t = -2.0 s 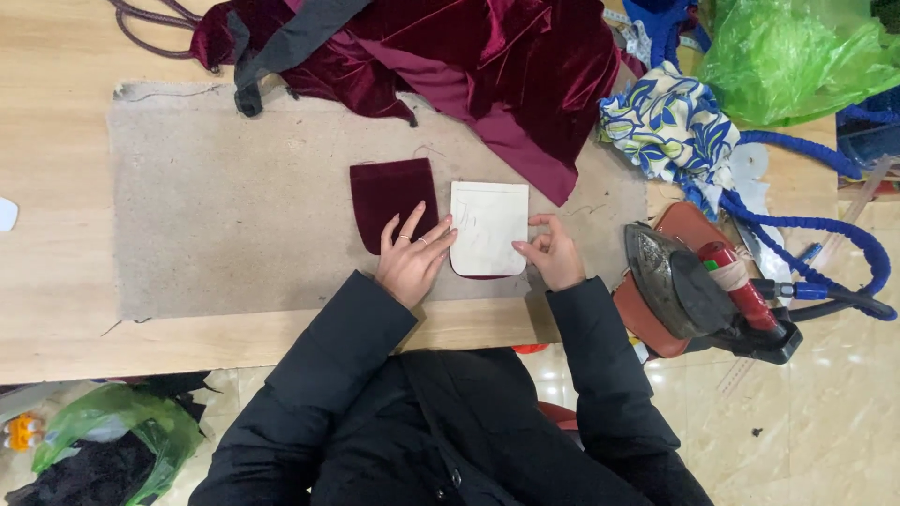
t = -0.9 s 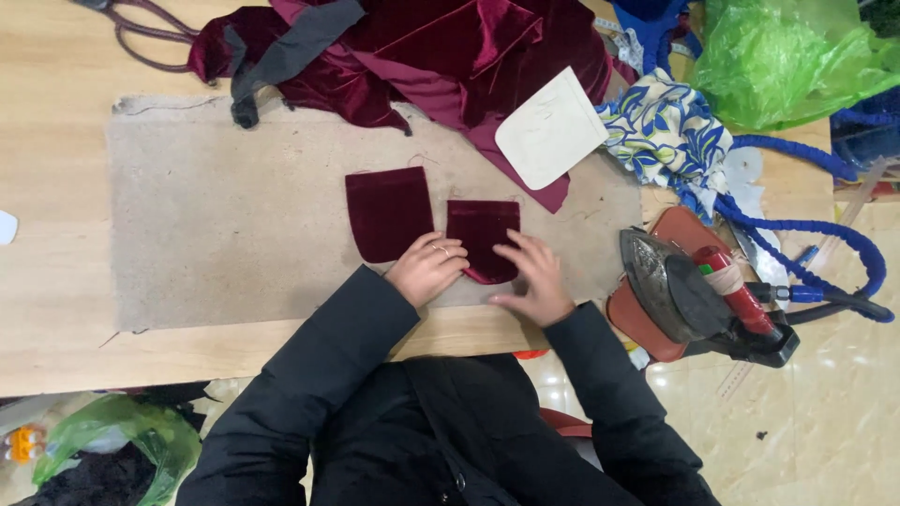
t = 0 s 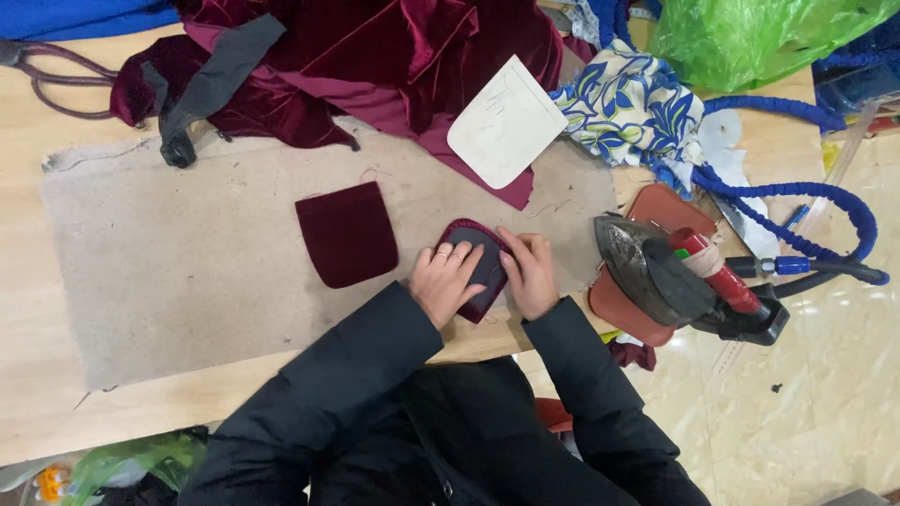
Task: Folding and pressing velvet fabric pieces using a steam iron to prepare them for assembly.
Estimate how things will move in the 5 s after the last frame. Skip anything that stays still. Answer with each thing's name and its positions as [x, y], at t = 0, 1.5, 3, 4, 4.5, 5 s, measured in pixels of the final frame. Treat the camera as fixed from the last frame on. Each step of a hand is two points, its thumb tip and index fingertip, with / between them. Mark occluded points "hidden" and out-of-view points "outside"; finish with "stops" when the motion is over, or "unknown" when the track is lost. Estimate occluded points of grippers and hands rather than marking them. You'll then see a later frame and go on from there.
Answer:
steam iron with red handle: [675, 277] [675, 277] [672, 272] [565, 243] [585, 264] [563, 246]
right hand: [503, 252]/[500, 227] [486, 240]/[487, 232] [676, 260]/[693, 227] [547, 241]/[571, 218] [571, 264]/[594, 241] [548, 245]/[571, 219]

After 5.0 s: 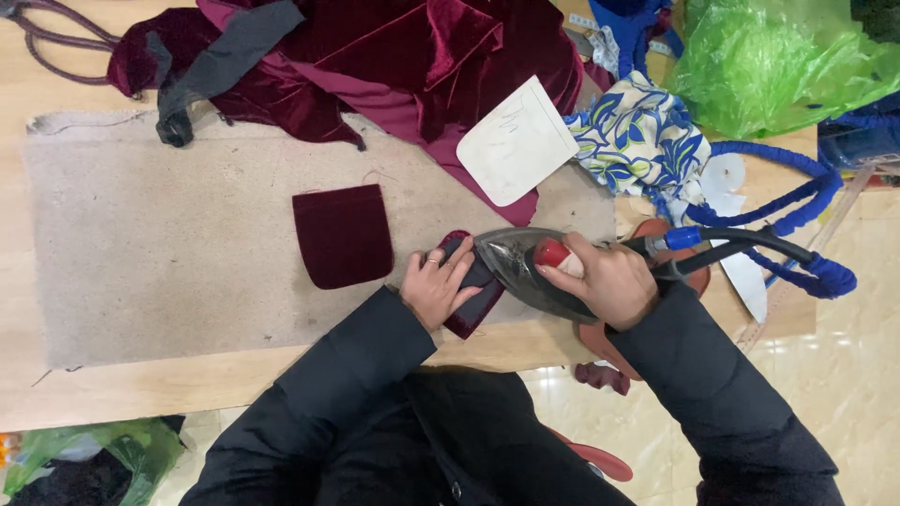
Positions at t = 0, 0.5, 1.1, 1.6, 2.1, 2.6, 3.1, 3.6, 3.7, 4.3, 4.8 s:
burgundy velvet pocket piece: [468, 284] [468, 284] [467, 282] [464, 282] [462, 280] [463, 279] [461, 281] [460, 286] [459, 286] [450, 287] [448, 286]
steam iron with red handle: [560, 273] [578, 295] [664, 308] [667, 312] [667, 312] [665, 312] [611, 302] [530, 268] [529, 267] [513, 261] [500, 257]
left hand: [485, 289]/[472, 251] [483, 286]/[469, 253] [469, 291]/[459, 253] [466, 279]/[455, 233] [467, 274]/[457, 229] [451, 252]/[455, 230] [441, 247]/[457, 237] [445, 249]/[451, 235] [443, 254]/[447, 238] [426, 250]/[415, 263] [414, 255]/[412, 273]
right hand: [545, 270]/[571, 246] [564, 292]/[590, 272] [675, 288]/[701, 280] [492, 278]/[486, 252] [469, 265]/[468, 235] [680, 304]/[694, 288] [621, 292]/[639, 266] [524, 269]/[542, 242] [524, 267]/[540, 240] [507, 261]/[521, 236] [494, 259]/[509, 233]

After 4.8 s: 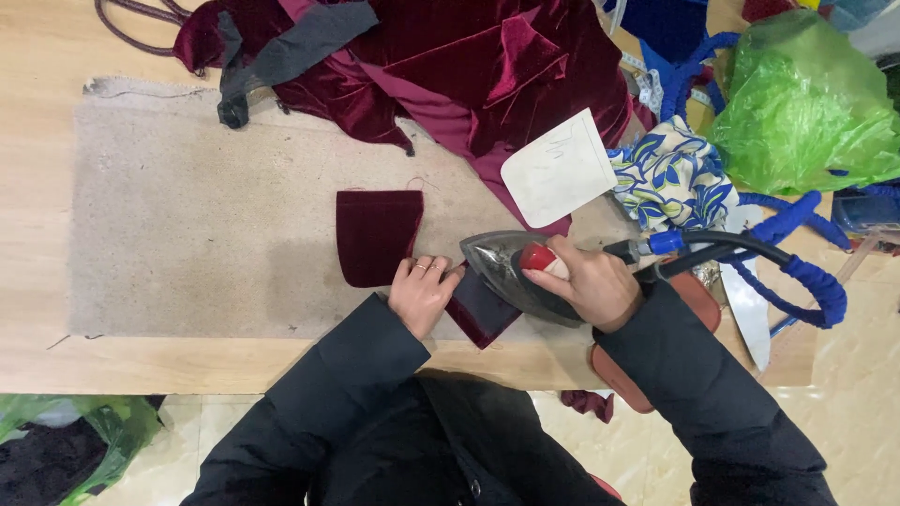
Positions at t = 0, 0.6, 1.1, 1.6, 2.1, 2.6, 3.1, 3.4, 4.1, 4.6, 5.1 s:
steam iron with red handle: [543, 275] [574, 280] [612, 315] [673, 346] [679, 352] stops
small dark red thread scrap: [562, 297] [562, 297] [562, 297] [562, 297] [562, 297] [562, 297] [520, 264] [546, 256] [584, 244] stops
left hand: [455, 262]/[449, 279] [466, 272]/[456, 275] [496, 286]/[500, 254] [502, 263]/[505, 239] [513, 265]/[509, 262] [462, 262]/[464, 242] [480, 287]/[473, 248] [479, 284]/[472, 245] [506, 282]/[505, 243] stops
right hand: [534, 277]/[551, 253] [565, 269]/[586, 256] [615, 294]/[639, 284] [680, 335]/[708, 311] [518, 310]/[549, 269] [530, 281]/[540, 261] [502, 261]/[509, 266] [570, 247]/[572, 249] [516, 268]/[519, 240] [509, 270]/[513, 243] [522, 324]/[539, 291]

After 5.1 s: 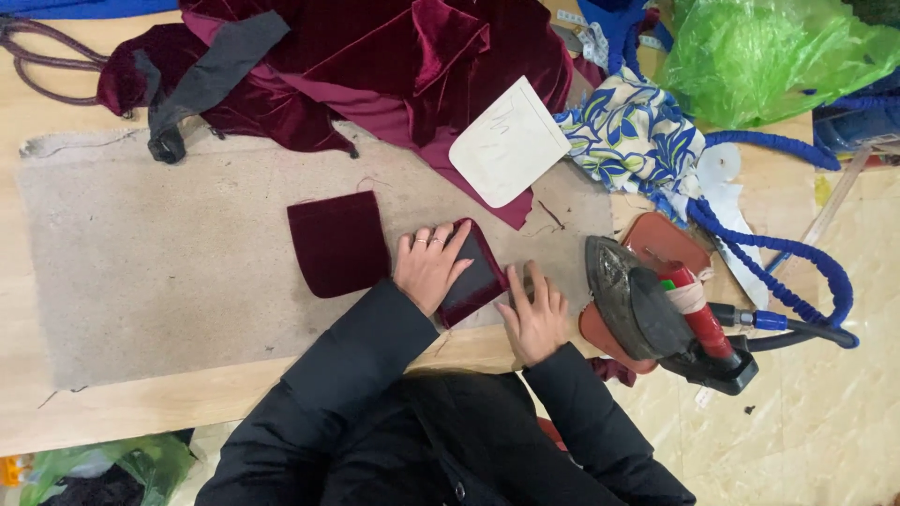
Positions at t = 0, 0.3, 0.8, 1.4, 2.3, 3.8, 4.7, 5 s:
left hand: [472, 261]/[468, 223] [472, 260]/[469, 223] [478, 254]/[469, 226] [484, 250]/[463, 232] [474, 240]/[475, 225] [472, 256]/[465, 225] [481, 261]/[471, 217] [474, 257]/[465, 216]
right hand: [497, 306]/[508, 270] [497, 313]/[501, 281] [502, 309]/[502, 283] [499, 282]/[504, 286] [503, 283]/[505, 281] [507, 284]/[508, 280] [502, 292]/[507, 275] [665, 281]/[716, 252]

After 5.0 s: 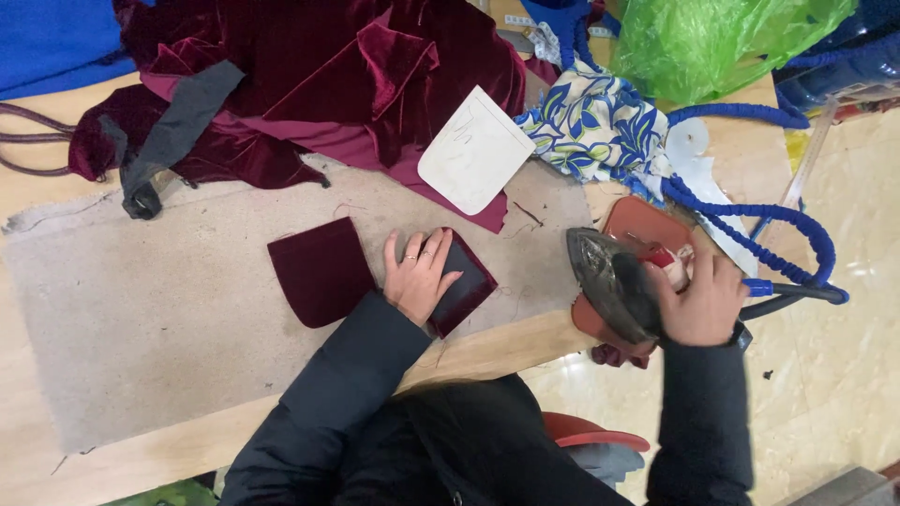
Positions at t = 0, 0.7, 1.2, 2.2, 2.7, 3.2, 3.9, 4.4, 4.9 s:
steam iron with red handle: [643, 291] [550, 279] [525, 265] [508, 259] [500, 263] [507, 262] [556, 270] [642, 288] [637, 294]
left hand: [461, 269]/[447, 230] [462, 274]/[446, 249] [454, 281]/[437, 258] [436, 288]/[416, 267] [436, 288]/[415, 268] [433, 282]/[414, 260] [442, 283]/[437, 248] [454, 260]/[448, 230] [439, 258]/[432, 226]
right hand: [649, 268]/[695, 233] [545, 272]/[557, 245] [512, 258]/[527, 228] [493, 252]/[509, 225] [486, 255]/[501, 228] [491, 252]/[507, 226] [544, 254]/[563, 235] [648, 266]/[671, 255] [638, 255]/[669, 217]

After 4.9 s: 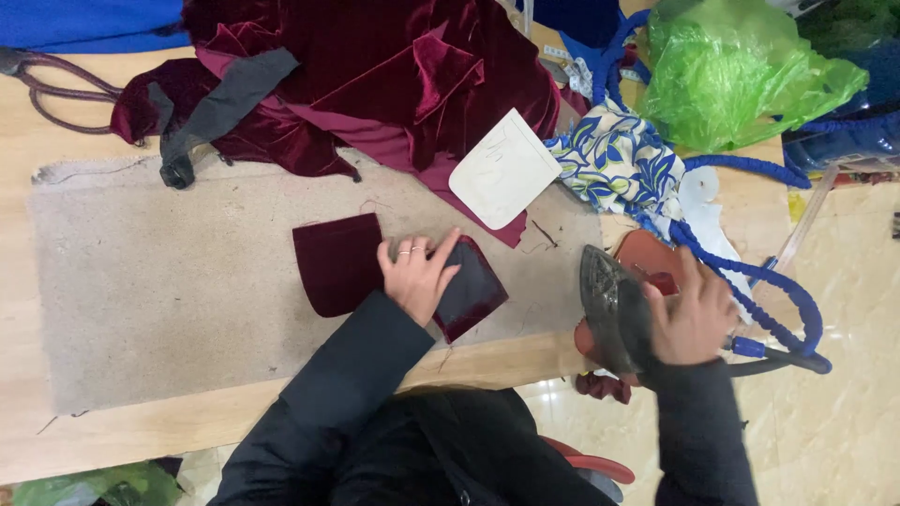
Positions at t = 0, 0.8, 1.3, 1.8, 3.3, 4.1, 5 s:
burgundy velvet pocket piece: [464, 287] [465, 285] [434, 233] [438, 266] [441, 264] [454, 311] [456, 309]
left hand: [459, 263]/[455, 232] [440, 263]/[430, 259] [438, 271]/[439, 274] [414, 317]/[411, 308] [448, 314]/[450, 302] [462, 298]/[465, 291] [456, 302]/[462, 290]
right hand: [651, 283]/[683, 250] [465, 245]/[466, 237] [487, 268]/[477, 260] [497, 312]/[494, 287] [481, 320]/[472, 296] [467, 305]/[467, 298] [492, 298]/[484, 299]

